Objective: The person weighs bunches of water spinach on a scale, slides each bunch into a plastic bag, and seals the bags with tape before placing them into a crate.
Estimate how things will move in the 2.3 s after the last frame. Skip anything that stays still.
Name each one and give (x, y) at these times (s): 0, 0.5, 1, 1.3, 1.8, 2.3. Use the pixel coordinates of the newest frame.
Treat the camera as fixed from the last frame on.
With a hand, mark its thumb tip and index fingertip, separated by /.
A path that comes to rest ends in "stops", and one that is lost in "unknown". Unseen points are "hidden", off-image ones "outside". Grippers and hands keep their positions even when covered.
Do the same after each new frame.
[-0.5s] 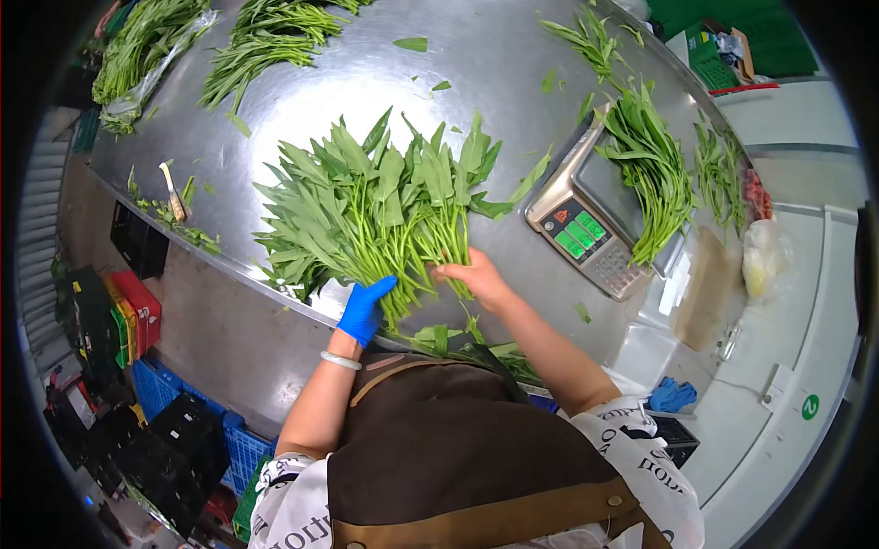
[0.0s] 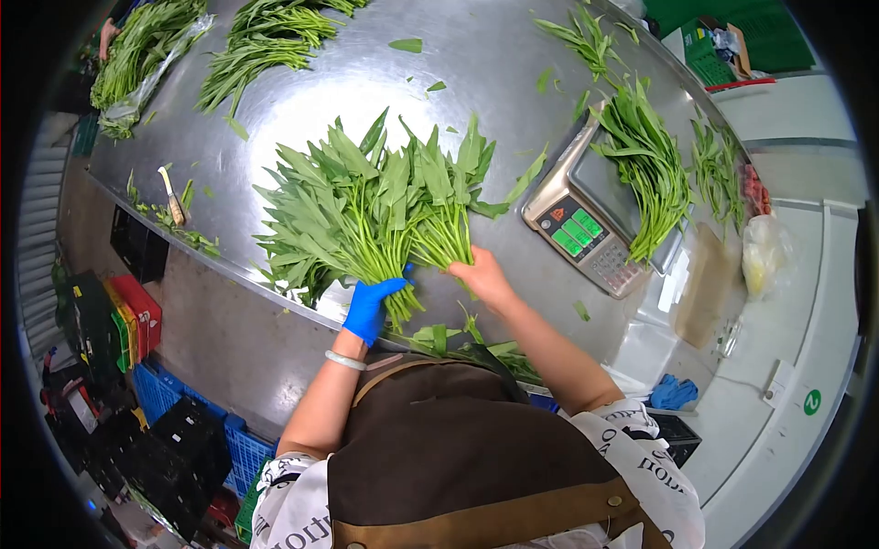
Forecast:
small bunch of water spinach: (445, 199) (494, 195) (610, 160) (739, 148) (651, 170) (649, 169)
large bunch of water spinach: (343, 220) (312, 222) (337, 188) (366, 210) stops
single water spinach stalk: hidden (398, 215) (456, 123) (530, 108) stops
left hand: (401, 283)/(400, 263) (326, 278)/(339, 260) (355, 264)/(359, 245) (398, 287)/(400, 269) stops
right hand: (444, 268)/(441, 258) (508, 249)/(504, 248) (637, 214)/(628, 208) (715, 199)/(705, 199) (676, 223)/(684, 220) (502, 165)/(512, 155)

